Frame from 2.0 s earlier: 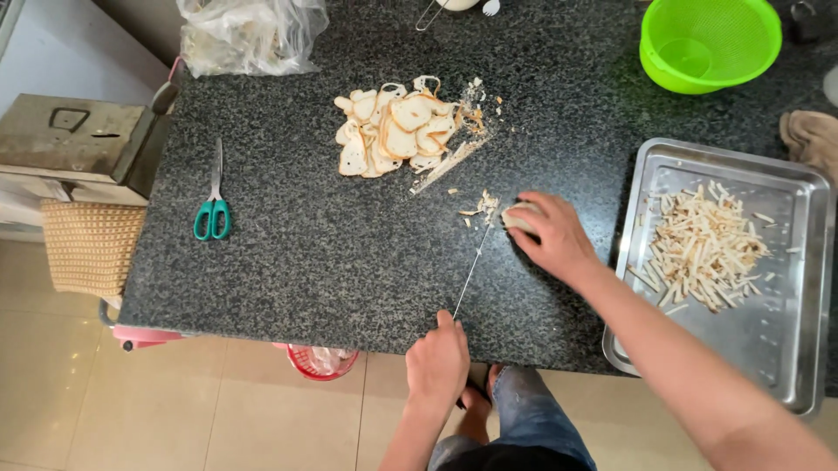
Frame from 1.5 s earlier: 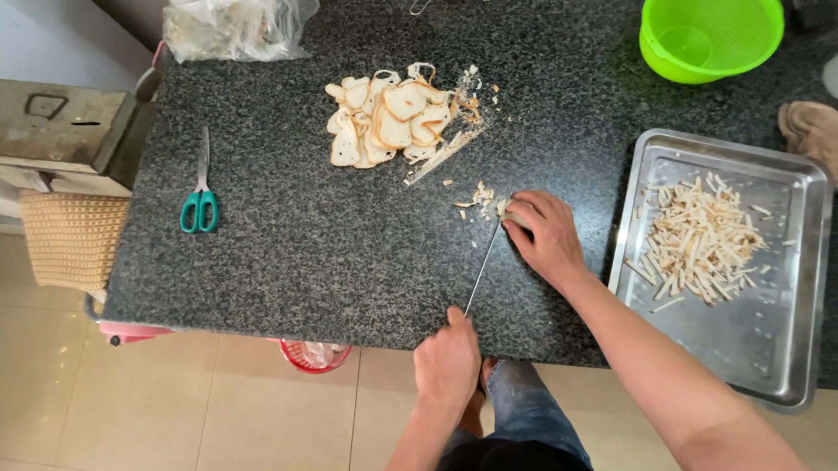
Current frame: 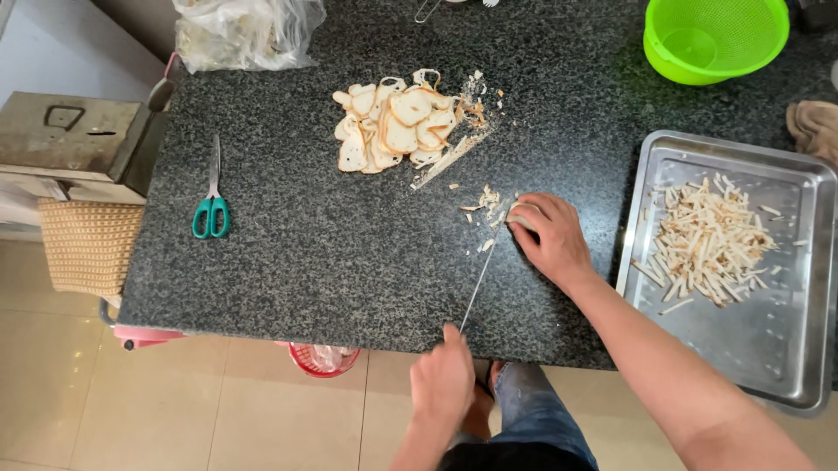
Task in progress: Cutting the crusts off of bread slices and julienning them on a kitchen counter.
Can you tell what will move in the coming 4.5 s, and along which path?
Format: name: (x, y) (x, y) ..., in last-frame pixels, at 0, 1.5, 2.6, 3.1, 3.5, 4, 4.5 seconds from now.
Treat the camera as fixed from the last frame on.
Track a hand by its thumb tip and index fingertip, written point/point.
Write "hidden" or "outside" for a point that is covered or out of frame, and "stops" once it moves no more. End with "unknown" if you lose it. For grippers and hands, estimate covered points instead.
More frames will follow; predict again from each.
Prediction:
long kitchen knife: (481, 279) (490, 278) (493, 272) (495, 271) (493, 272) (494, 274) (456, 248)
left hand: (459, 340)/(453, 351) (477, 349)/(462, 345) (477, 326)/(469, 336) (480, 330)/(470, 335) (479, 333)/(470, 336) (479, 335)/(469, 340) (445, 294)/(437, 296)

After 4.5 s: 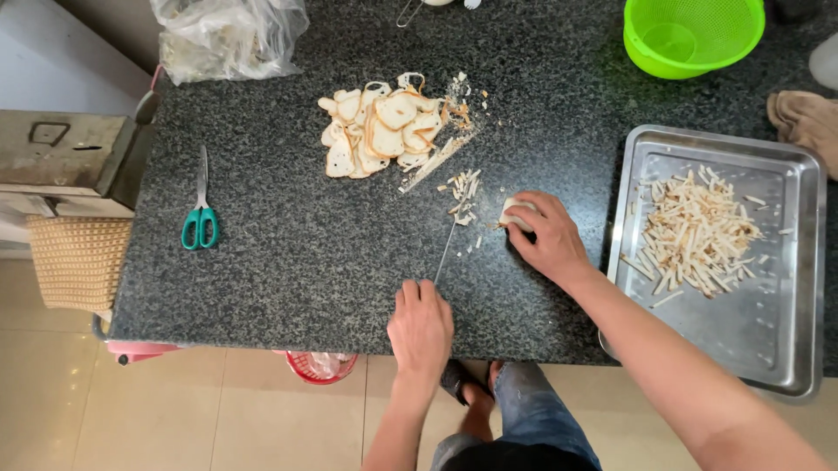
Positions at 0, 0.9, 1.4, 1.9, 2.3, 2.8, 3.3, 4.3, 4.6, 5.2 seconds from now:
long kitchen knife: (446, 249) (481, 238) (499, 233) (501, 229) (500, 232) (501, 225) (497, 238) (497, 242) (496, 246) (503, 227)
left hand: (436, 295)/(429, 297) (472, 287)/(470, 279) (479, 287)/(476, 279) (480, 284)/(476, 275) (477, 289)/(473, 280) (480, 284)/(480, 273) (475, 300)/(475, 290) (476, 293)/(475, 285) (474, 300)/(474, 291) (478, 283)/(479, 275)

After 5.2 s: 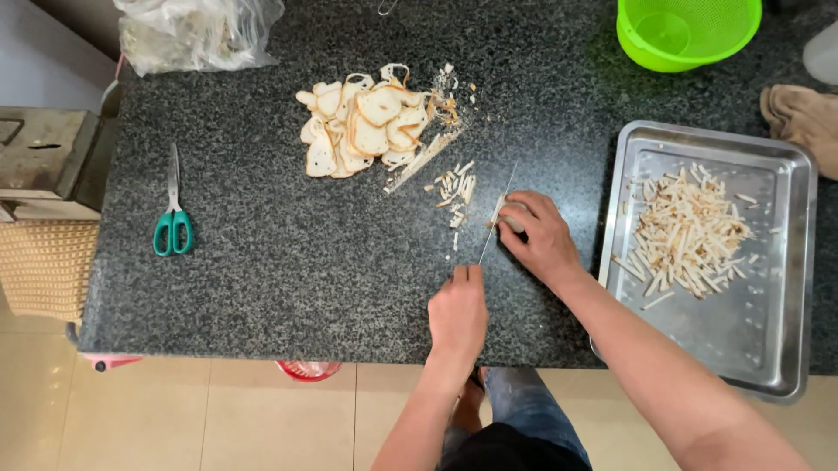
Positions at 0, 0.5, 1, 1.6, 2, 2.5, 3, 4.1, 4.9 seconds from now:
long kitchen knife: (492, 228) (490, 233) (479, 245) (459, 232) (445, 231) (468, 241) (473, 233) (467, 246) (456, 268)
small stack of bread slices: (511, 217) (510, 217) (510, 216) (510, 208) (510, 208) (500, 203) stops
left hand: (468, 286)/(469, 277) (465, 294)/(467, 282) (452, 308)/(457, 298) (426, 284)/(416, 281) (424, 289)/(417, 281) (453, 284)/(437, 286) (450, 289)/(436, 295) (442, 307)/(428, 308) (429, 333)/(414, 337)
right hand: (501, 221)/(502, 213) (501, 222)/(501, 214) (501, 223)/(503, 212) (502, 222)/(504, 212) (505, 227)/(500, 213) (493, 212)/(494, 205) stops

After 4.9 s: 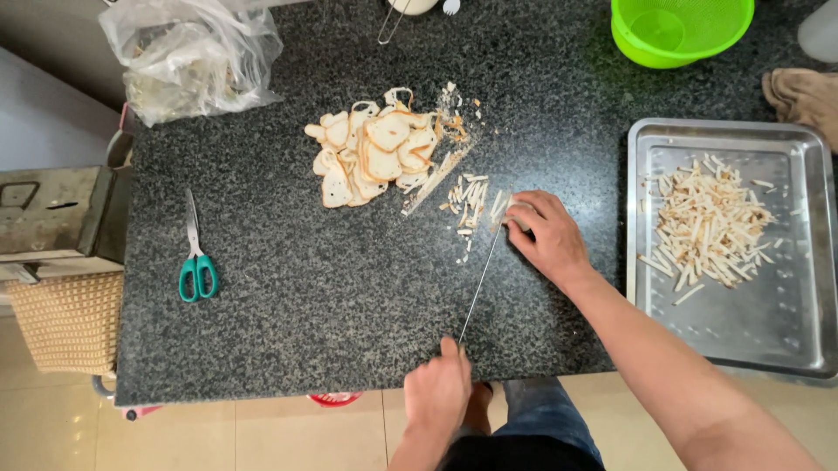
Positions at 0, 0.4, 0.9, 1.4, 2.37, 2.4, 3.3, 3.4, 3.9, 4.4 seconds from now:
long kitchen knife: (479, 284) (474, 272) (493, 258) (492, 258) (487, 264) (490, 259) (480, 271) (484, 265) (493, 264) (489, 270)
left hand: (461, 352)/(446, 358) (454, 337)/(443, 343) (475, 319)/(464, 326) (474, 317)/(462, 320) (471, 326)/(458, 326) (473, 321)/(462, 324) (463, 335)/(449, 337) (467, 329)/(455, 334) (474, 325)/(461, 332) (470, 334)/(457, 333)

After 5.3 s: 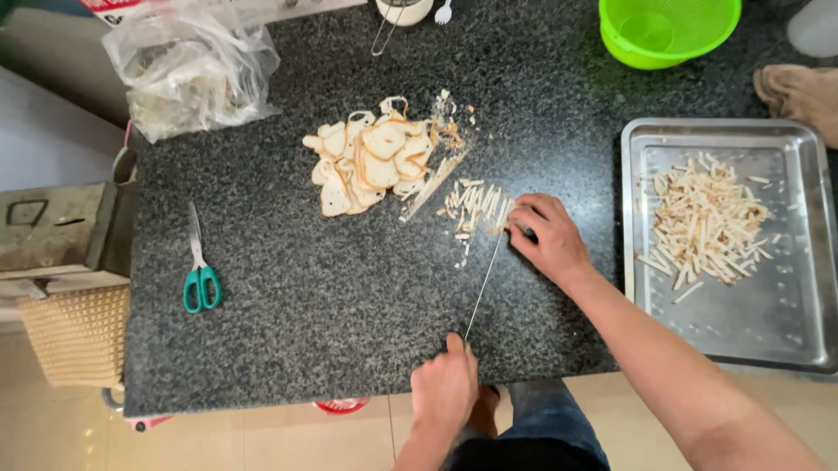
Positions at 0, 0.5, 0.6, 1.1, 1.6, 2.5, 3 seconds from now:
long kitchen knife: (484, 283) (473, 303) (473, 288) (492, 268) stops
left hand: (465, 351)/(453, 355) (455, 371)/(441, 375) (457, 354)/(444, 361) (474, 329)/(462, 334) stops

